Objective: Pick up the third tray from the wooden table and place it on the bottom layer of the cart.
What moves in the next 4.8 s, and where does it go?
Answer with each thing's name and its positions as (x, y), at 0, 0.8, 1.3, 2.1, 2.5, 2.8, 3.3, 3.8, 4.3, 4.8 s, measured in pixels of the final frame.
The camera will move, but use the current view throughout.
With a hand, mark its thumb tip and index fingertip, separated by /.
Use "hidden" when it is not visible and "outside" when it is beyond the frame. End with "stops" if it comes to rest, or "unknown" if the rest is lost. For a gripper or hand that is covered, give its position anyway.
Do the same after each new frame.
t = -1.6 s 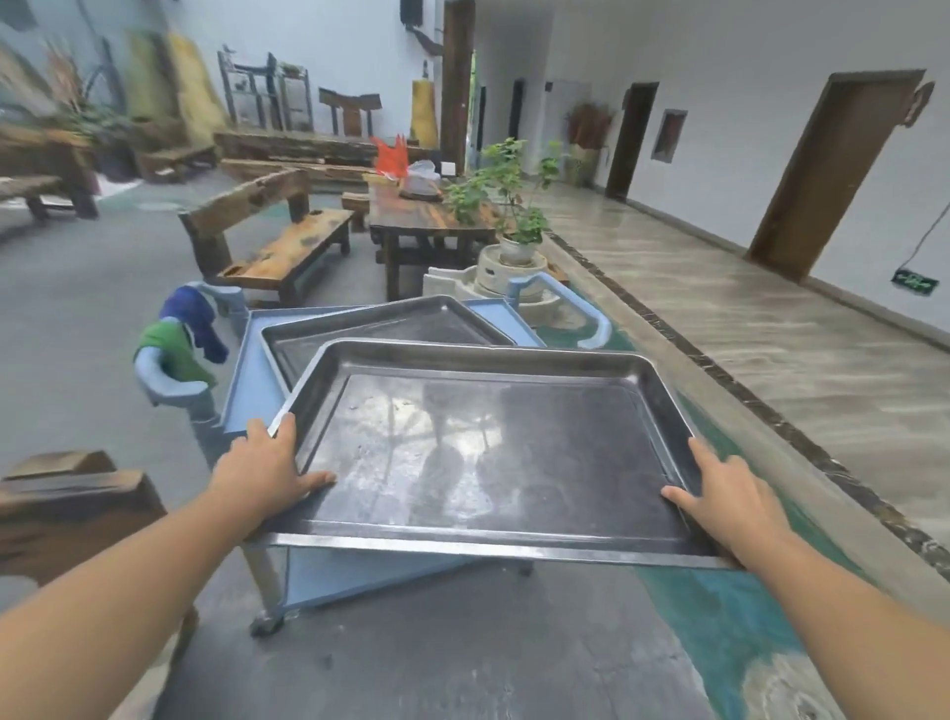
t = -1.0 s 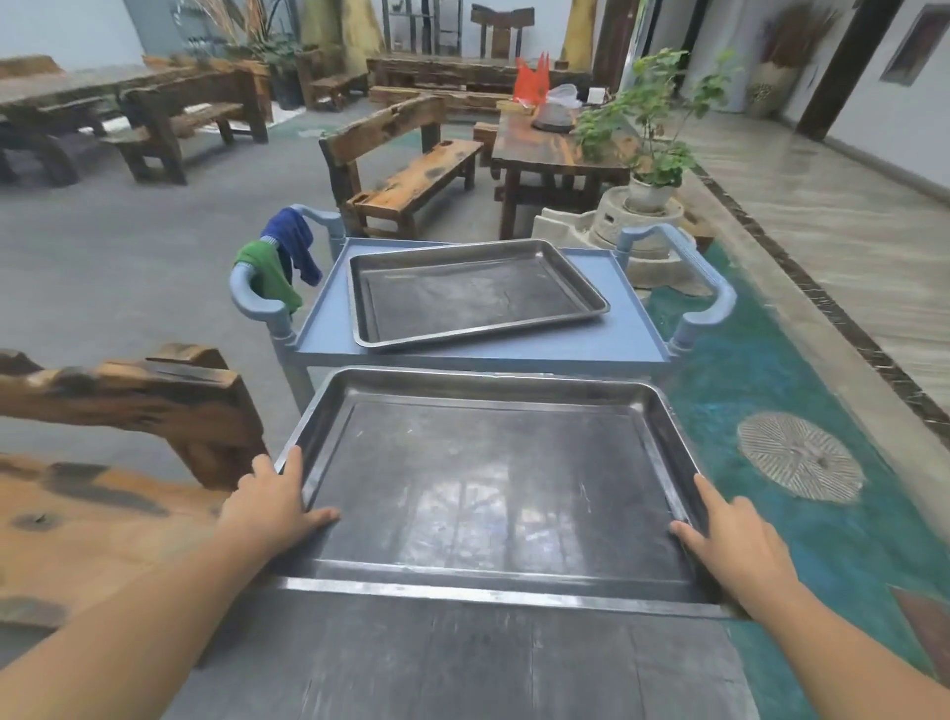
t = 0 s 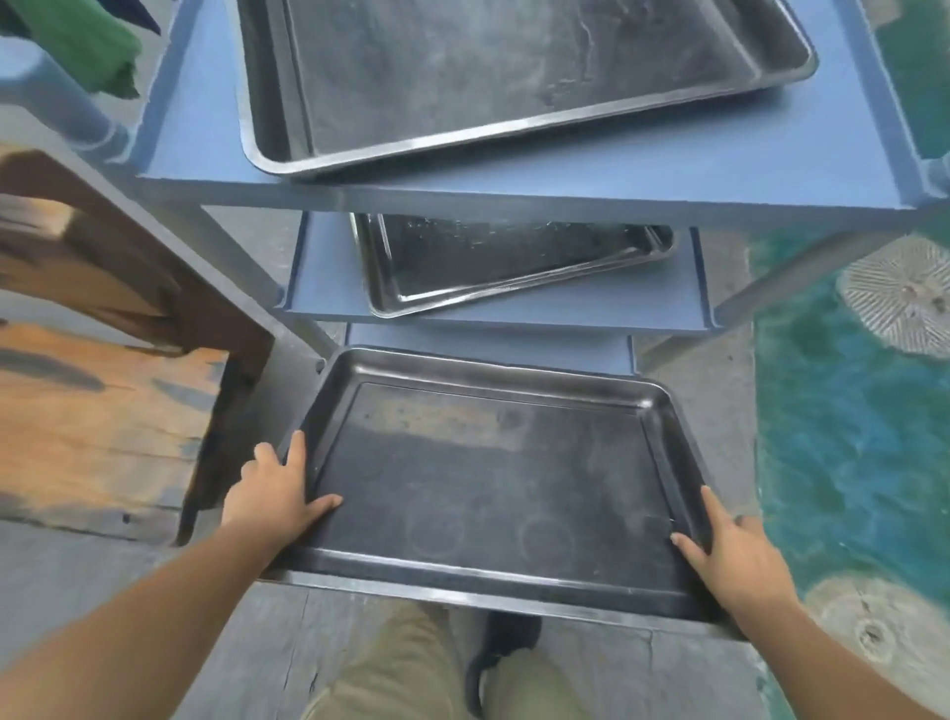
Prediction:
dark steel tray: (499, 487) (503, 388) (504, 382) (499, 360) (498, 354) (498, 354) (498, 355) (499, 338) (499, 325) (494, 319)
left hand: (344, 495)/(292, 433) (416, 396)/(380, 359) (424, 395)/(393, 359) (425, 377)/(395, 347) (424, 369)/(394, 342) (447, 381)/(425, 354) (463, 411)/(450, 374) (469, 388)/(452, 354) (470, 369)/(451, 340) (476, 362)/(451, 331)
right hand: (675, 531)/(711, 487) (597, 408)/(623, 380) (593, 406)/(617, 382) (584, 380)/(606, 355) (583, 379)/(605, 351) (554, 388)/(580, 366) (530, 415)/(548, 381) (532, 393)/(549, 360) (533, 374)/(548, 343) (530, 356)/(555, 332)

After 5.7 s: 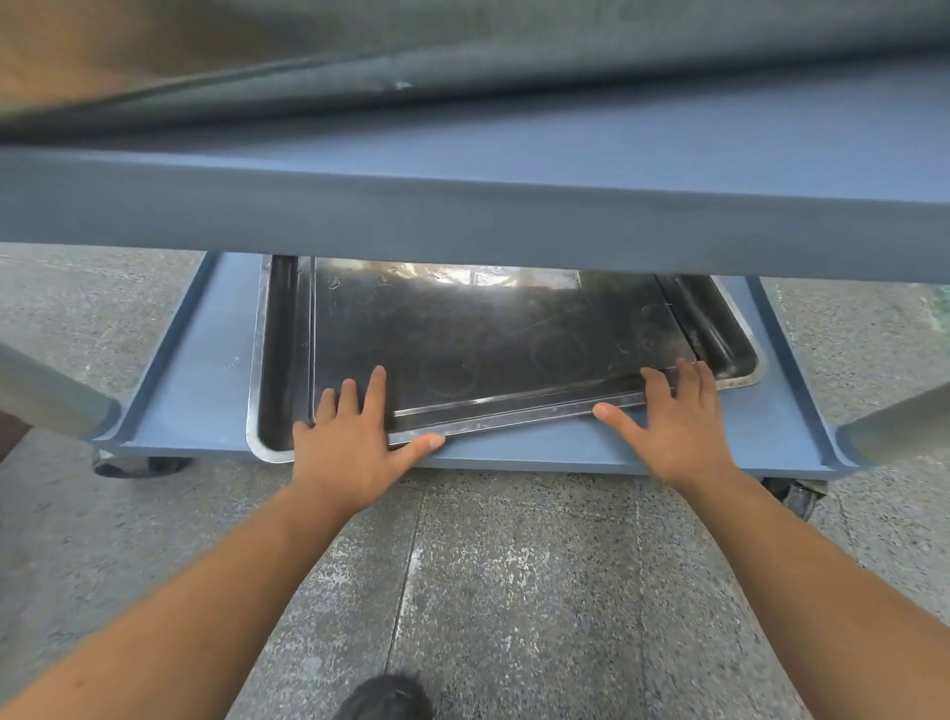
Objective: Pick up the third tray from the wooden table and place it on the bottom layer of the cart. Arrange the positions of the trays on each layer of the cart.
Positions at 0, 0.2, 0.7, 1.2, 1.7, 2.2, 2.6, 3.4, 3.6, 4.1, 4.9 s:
dark steel tray: (490, 330) (487, 328) (476, 320) (478, 325) (475, 332) (479, 339) (202, 249) stops
left hand: (437, 432)/(378, 364) (439, 428)/(376, 363) (447, 417)/(379, 360) (444, 418)/(377, 364) (435, 426)/(369, 368) (428, 420)/(393, 386) (274, 480)/(260, 430) unknown
right hand: (602, 402)/(650, 367) (600, 394)/(644, 357) (599, 378)/(640, 341) (598, 380)/(639, 341) (592, 388)/(635, 346) (582, 409)/(618, 358) (861, 513)/(803, 437) unknown

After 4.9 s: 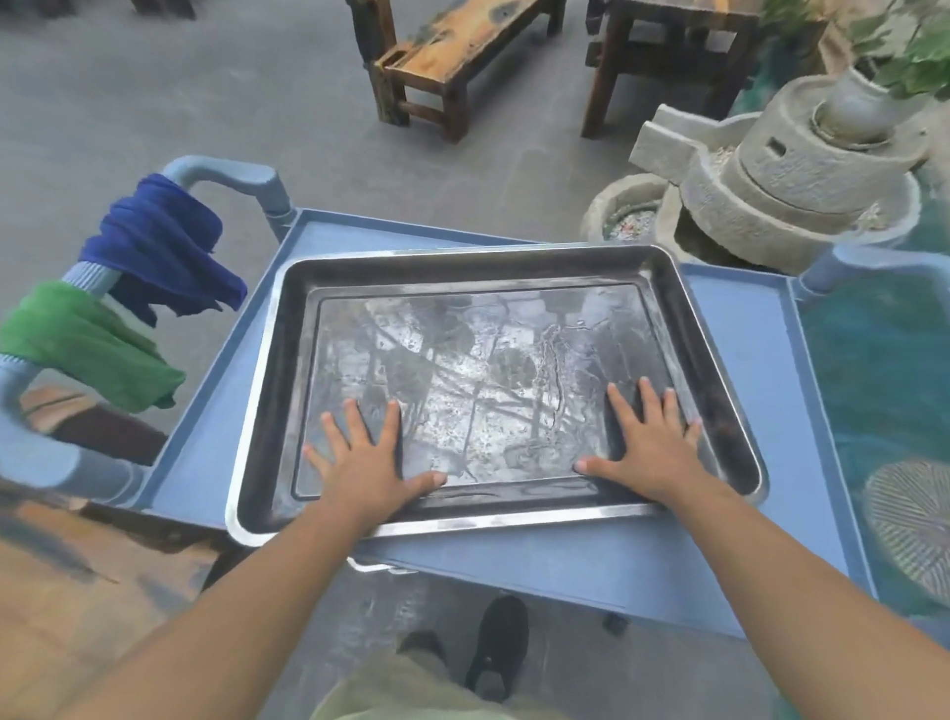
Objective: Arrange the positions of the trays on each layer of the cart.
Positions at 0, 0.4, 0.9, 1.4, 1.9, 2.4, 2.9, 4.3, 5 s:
steel tray: (487, 386) (497, 376) (499, 369) (496, 389) (487, 428) stops
wet shiny steel tray: (368, 566) (368, 566) (368, 566) (368, 566) (368, 566) (368, 566) (368, 566) (368, 566) (486, 484)
left hand: (444, 470)/(389, 399) (443, 455)/(408, 379) (437, 448)/(409, 371) (430, 472)/(404, 390) (419, 515)/(391, 428) (416, 517)/(390, 429) (408, 514)/(390, 433) (393, 580)/(391, 580) (467, 514)/(442, 476)
right hand: (573, 463)/(613, 384) (567, 462)/(617, 390) (561, 468)/(621, 403) (559, 498)/(622, 427) (558, 546)/(621, 468) (554, 552)/(621, 472) (553, 544)/(616, 482) (537, 626)/(555, 598) (548, 510)/(571, 484)

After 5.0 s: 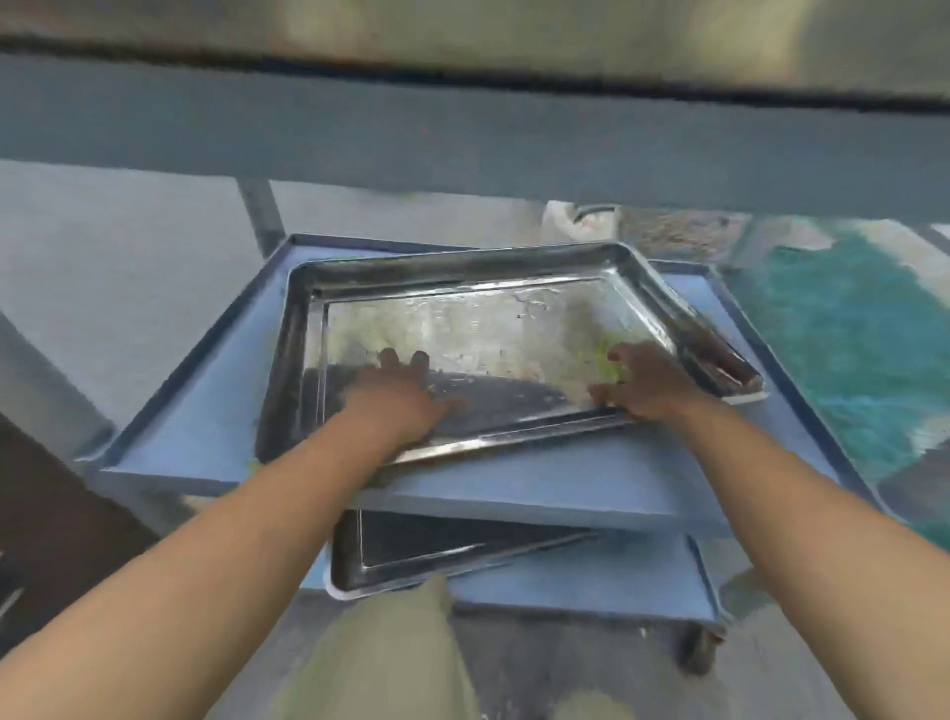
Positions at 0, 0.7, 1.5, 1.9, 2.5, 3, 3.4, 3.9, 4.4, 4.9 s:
dark steel tray: (453, 540) (453, 540) (453, 540) (453, 540) (453, 540) (453, 540) (453, 540) (453, 540) (453, 540) (479, 512)
wet shiny steel tray: (490, 349) (493, 355) (500, 350) (501, 349) (503, 364) (501, 375) (501, 372) (484, 375) stops
left hand: (463, 398)/(416, 360) (470, 428)/(428, 387) (439, 368)/(411, 339) (438, 383)/(410, 339) (430, 408)/(402, 361) (426, 424)/(398, 374) (421, 414)/(397, 383) (477, 498)/(481, 471) (423, 574)/(434, 546) (430, 544)/(401, 499)
right hand: (587, 394)/(612, 363) (584, 408)/(606, 357) (598, 388)/(626, 370) (594, 386)/(623, 354) (600, 416)/(630, 374) (604, 434)/(635, 391) (610, 437)/(634, 398) (573, 522)/(562, 482) (569, 592)/(561, 559) (543, 528)/(566, 495)

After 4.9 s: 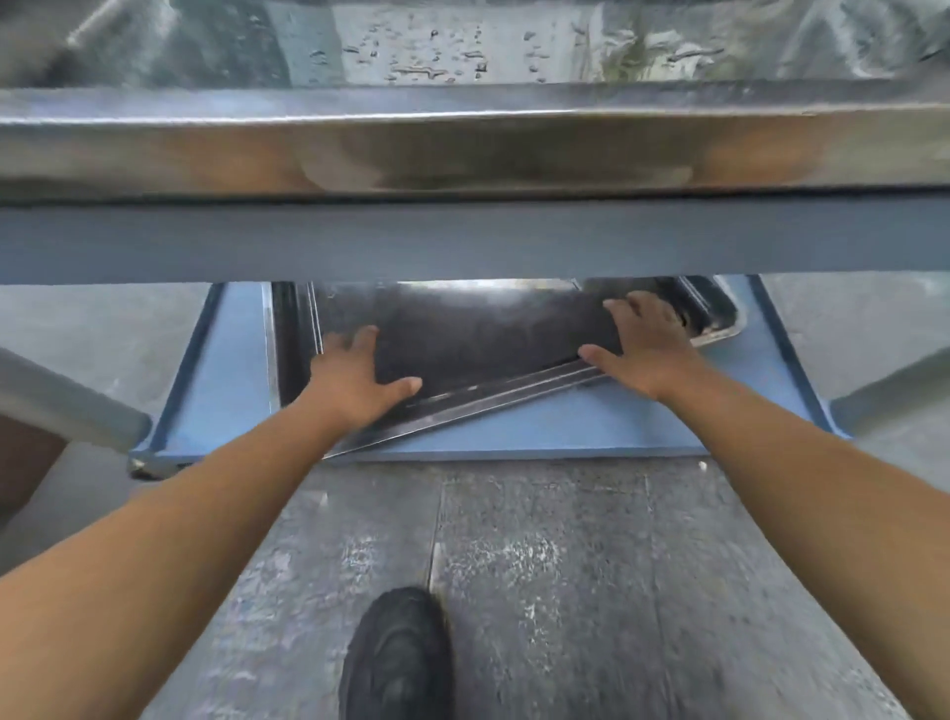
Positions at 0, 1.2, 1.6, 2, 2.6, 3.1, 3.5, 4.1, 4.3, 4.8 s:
dark steel tray: (487, 330) (504, 328) (506, 332) (504, 331) (496, 346) (493, 354) (490, 364) (488, 366) (487, 368) (489, 374)
left hand: (420, 379)/(372, 328) (414, 390)/(392, 338) (449, 362)/(405, 308) (441, 364)/(403, 306) (430, 388)/(392, 331) (427, 401)/(390, 343) (423, 407)/(387, 346) stops
right hand: (580, 348)/(610, 304) (568, 379)/(598, 320) (582, 367)/(603, 304) (574, 364)/(600, 306) (568, 396)/(599, 333) (569, 407)/(601, 344) (565, 413)/(600, 352) stops

